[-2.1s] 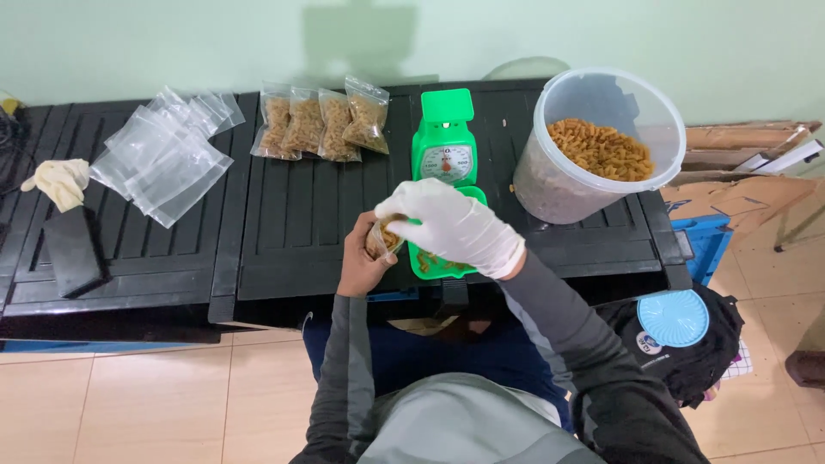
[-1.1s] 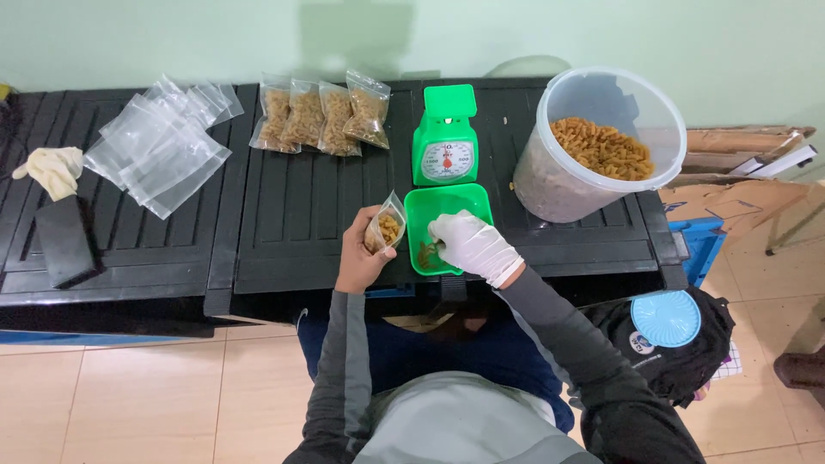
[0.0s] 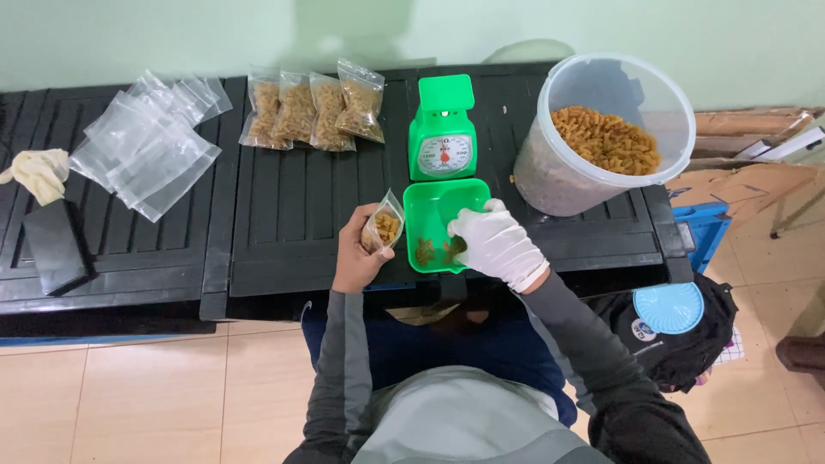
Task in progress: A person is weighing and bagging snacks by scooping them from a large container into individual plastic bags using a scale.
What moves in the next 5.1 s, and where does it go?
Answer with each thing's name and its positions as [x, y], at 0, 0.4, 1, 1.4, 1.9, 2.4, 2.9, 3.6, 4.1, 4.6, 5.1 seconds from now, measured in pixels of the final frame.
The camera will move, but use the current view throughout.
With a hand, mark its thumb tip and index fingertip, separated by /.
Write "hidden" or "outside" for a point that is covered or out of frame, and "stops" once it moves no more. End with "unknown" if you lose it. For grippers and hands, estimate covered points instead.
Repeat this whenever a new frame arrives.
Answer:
right hand: [450, 259]/[455, 232] [456, 248]/[455, 237] [431, 219]/[428, 213] [453, 218]/[451, 205] [469, 258]/[469, 241] [451, 221]/[454, 215] [399, 209]/[398, 206] [473, 255]/[464, 229] [451, 257]/[447, 242] [450, 243]/[448, 232] [391, 218]/[389, 211]

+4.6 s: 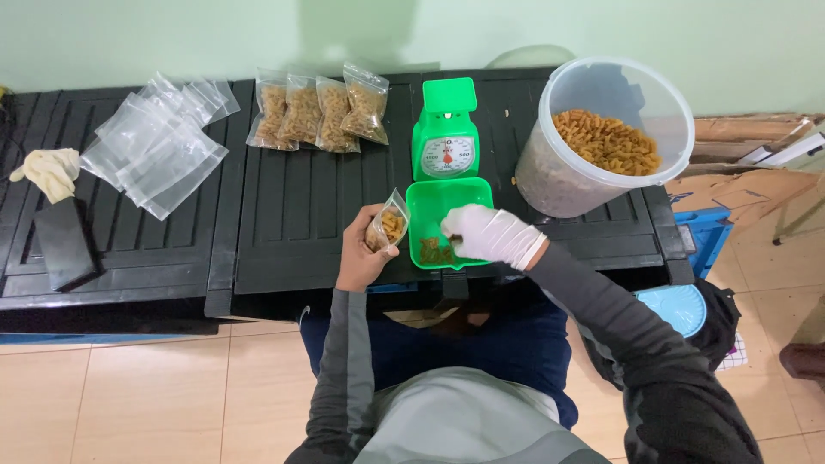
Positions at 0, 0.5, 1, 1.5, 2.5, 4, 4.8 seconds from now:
right hand: [452, 244]/[449, 234] [394, 217]/[392, 211] [434, 259]/[426, 238] [437, 246]/[440, 245] [434, 245]/[424, 221] [405, 218]/[394, 218] [453, 260]/[440, 241]

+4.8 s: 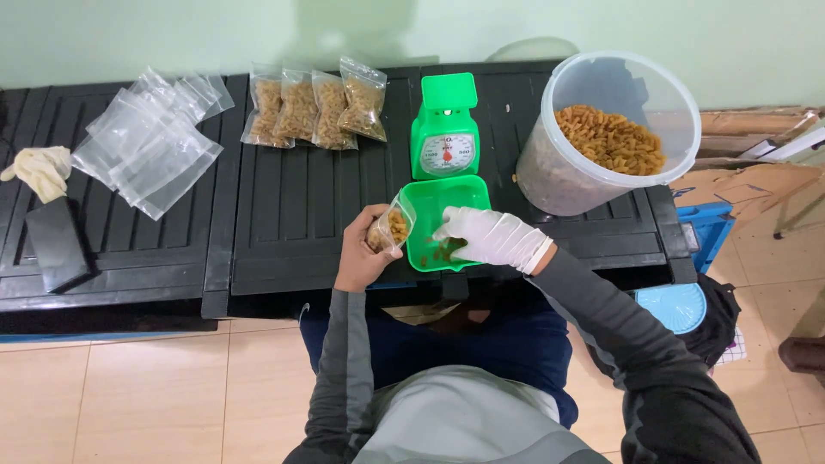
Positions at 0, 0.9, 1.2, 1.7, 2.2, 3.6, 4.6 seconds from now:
right hand: [452, 259]/[439, 239] [405, 214]/[395, 216] [445, 221]/[445, 210] [454, 241]/[450, 233] [451, 226]/[445, 219] [445, 223]/[442, 209] [433, 251]/[428, 238]

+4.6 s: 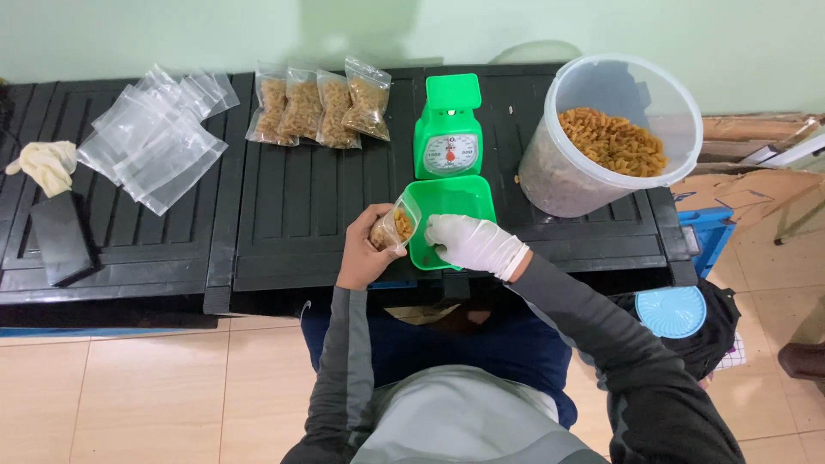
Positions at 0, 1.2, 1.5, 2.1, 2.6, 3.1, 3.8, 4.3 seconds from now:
clear zip bag of snacks: [394, 226] [395, 225] [395, 226] [396, 227] [396, 227] [396, 224] [394, 229] [363, 227]
left hand: [409, 253]/[396, 214] [410, 253]/[397, 211] [411, 253]/[396, 212] [412, 254]/[399, 213] [412, 255]/[398, 211] [410, 253]/[397, 212] [414, 257]/[400, 214] [350, 247]/[374, 191]
right hand: [435, 249]/[430, 237] [444, 256]/[449, 234] [446, 246]/[448, 233] [436, 219]/[432, 208] [438, 254]/[419, 254] [449, 252]/[439, 254] [417, 219]/[414, 216] [454, 257]/[452, 244]

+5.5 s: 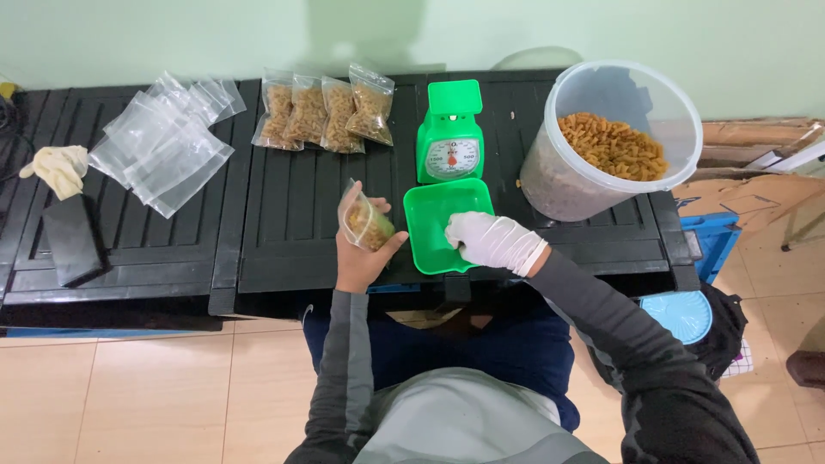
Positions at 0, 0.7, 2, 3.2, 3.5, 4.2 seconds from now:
clear zip bag of snacks: [366, 223] [388, 229] [387, 230] [378, 220] stops
green plastic weighing tray: [450, 226] [450, 226] [450, 226] [460, 94] [458, 84] [458, 83]
left hand: [407, 236]/[358, 187] [418, 244]/[391, 197] [420, 248]/[388, 193] [403, 241]/[383, 195] stops
right hand: [462, 247]/[456, 244] [376, 215]/[377, 194] [386, 219]/[397, 210] [500, 113]/[502, 127] [512, 95]/[506, 113] [493, 54]/[522, 99]

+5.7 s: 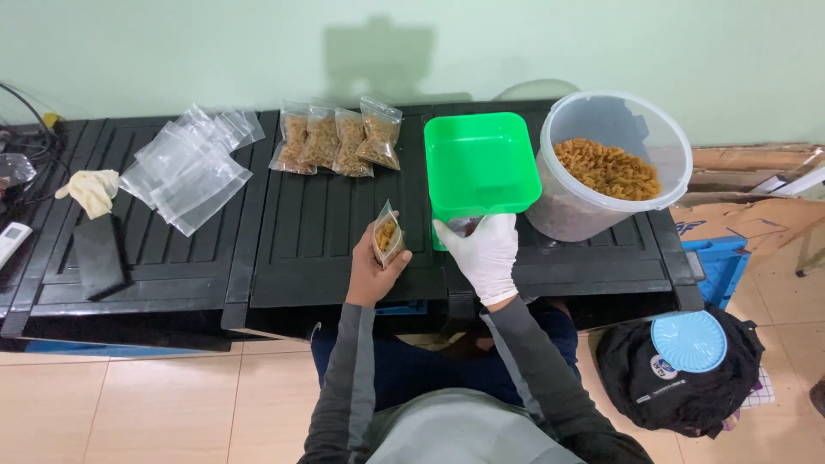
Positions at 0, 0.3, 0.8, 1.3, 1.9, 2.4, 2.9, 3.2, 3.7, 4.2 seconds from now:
clear zip bag of snacks: [387, 236] [377, 246] [434, 303] [463, 291] [464, 303] [462, 313] [469, 320] [470, 320] [465, 316] [471, 320]
left hand: [409, 251]/[394, 216] [400, 259]/[392, 222] [444, 319]/[461, 228] [456, 274]/[448, 248] [464, 276]/[457, 270] [454, 272]/[457, 275] [449, 296]/[450, 293] [452, 291]/[454, 288] [450, 297]/[448, 287] [456, 291]/[461, 289]
right hand: [439, 232]/[484, 204] [454, 252]/[501, 213] [451, 281]/[439, 269] [486, 262]/[479, 256] [473, 275]/[467, 266] [466, 282]/[465, 275] [467, 287]/[463, 288] [474, 284]/[467, 284] [468, 286]/[467, 280] [468, 288]/[469, 283]

